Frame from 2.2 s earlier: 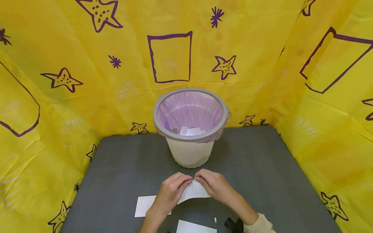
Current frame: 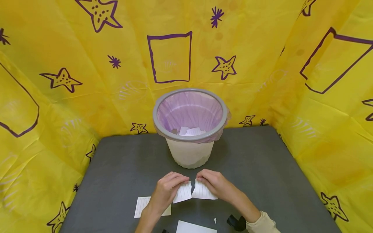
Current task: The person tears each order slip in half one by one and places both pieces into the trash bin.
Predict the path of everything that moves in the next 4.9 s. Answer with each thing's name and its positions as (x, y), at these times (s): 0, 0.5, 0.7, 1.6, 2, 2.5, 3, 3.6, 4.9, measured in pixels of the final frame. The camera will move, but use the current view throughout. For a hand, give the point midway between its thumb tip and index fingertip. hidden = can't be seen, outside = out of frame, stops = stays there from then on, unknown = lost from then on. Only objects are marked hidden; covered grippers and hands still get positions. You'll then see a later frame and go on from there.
white lined order slip: (202, 191) (203, 192) (207, 187) (224, 174) (232, 167) (238, 158) (242, 150) (242, 139) (215, 113)
lined order slip half: (183, 192) (179, 190) (175, 189) (155, 176) (149, 172) (139, 164) (135, 154) (131, 140) (168, 114)
left hand: (186, 183) (181, 181) (177, 181) (156, 169) (149, 164) (139, 156) (135, 146) (130, 131) (171, 105)
right hand: (195, 182) (197, 181) (200, 178) (219, 166) (228, 159) (234, 150) (237, 141) (238, 130) (210, 103)

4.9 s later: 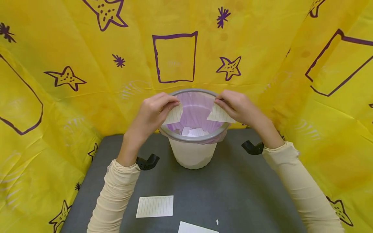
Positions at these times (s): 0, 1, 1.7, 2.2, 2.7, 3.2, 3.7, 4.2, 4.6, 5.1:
white lined order slip: (220, 114) (210, 118) hidden hidden hidden hidden hidden hidden hidden hidden
lined order slip half: (173, 115) (190, 119) hidden hidden hidden hidden hidden hidden hidden hidden
left hand: (177, 105) (194, 112) (192, 111) (181, 125) (164, 139) unknown
right hand: (215, 104) (205, 110) (203, 108) (216, 123) (226, 132) (228, 154) (224, 162) (215, 178) (201, 220) (200, 227)

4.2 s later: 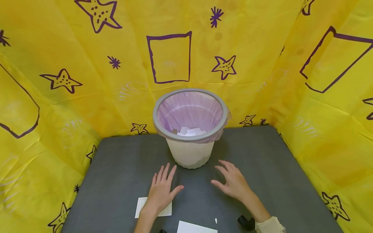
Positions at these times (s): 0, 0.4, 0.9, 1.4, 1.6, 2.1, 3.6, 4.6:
plain white order slip: (196, 228) (197, 229) (197, 227) (198, 225) (199, 225) (198, 213) (194, 181) (197, 180)
left hand: (178, 179) (193, 217) (192, 226) (195, 221) (195, 227) (194, 208) (189, 175) (185, 173)
right hand: (212, 177) (199, 219) (198, 226) (199, 223) (199, 224) (196, 208) (196, 176) (200, 174)

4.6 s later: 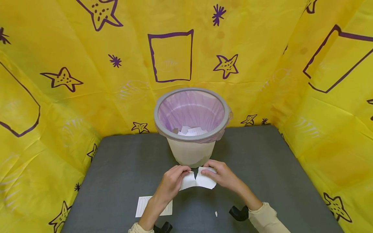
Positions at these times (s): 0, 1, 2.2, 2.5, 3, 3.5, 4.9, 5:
plain white order slip: (198, 181) (211, 173) (235, 148) (232, 135) (215, 118) (204, 116) hidden hidden
plain white order slip half: hidden (176, 175) (146, 152) (148, 139) (167, 121) (179, 120) hidden hidden
left hand: (186, 173) (176, 167) (145, 142) (147, 128) (169, 109) (182, 108) (169, 111) (164, 115)
right hand: (201, 174) (207, 167) (232, 140) (229, 128) (211, 110) (199, 108) (213, 106) (217, 108)

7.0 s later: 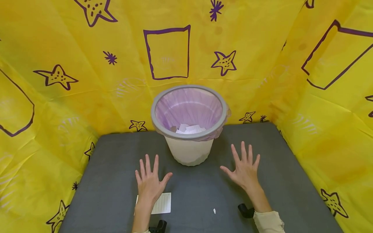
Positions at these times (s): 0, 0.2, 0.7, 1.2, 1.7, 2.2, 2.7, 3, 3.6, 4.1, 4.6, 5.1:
white lined order slip: (155, 204) (155, 204) (155, 204) (153, 204) (166, 201) (186, 199) (187, 200) (190, 193) (193, 185) (197, 184) stops

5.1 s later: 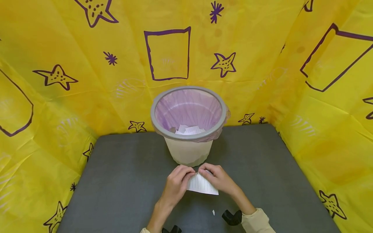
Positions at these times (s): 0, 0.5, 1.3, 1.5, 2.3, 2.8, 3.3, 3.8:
white lined order slip: (198, 183) (198, 184) (207, 184) (208, 185) (218, 183) (227, 176) (229, 172) (235, 155)
lined order slip half: hidden hidden (181, 183) (180, 185) (167, 183) (160, 179) (155, 175) (146, 157)
left hand: (193, 175) (190, 174) (181, 173) (181, 175) (167, 174) (159, 170) (154, 165) (144, 147)
right hand: (198, 175) (197, 175) (201, 174) (201, 175) (212, 173) (222, 165) (224, 162) (229, 146)

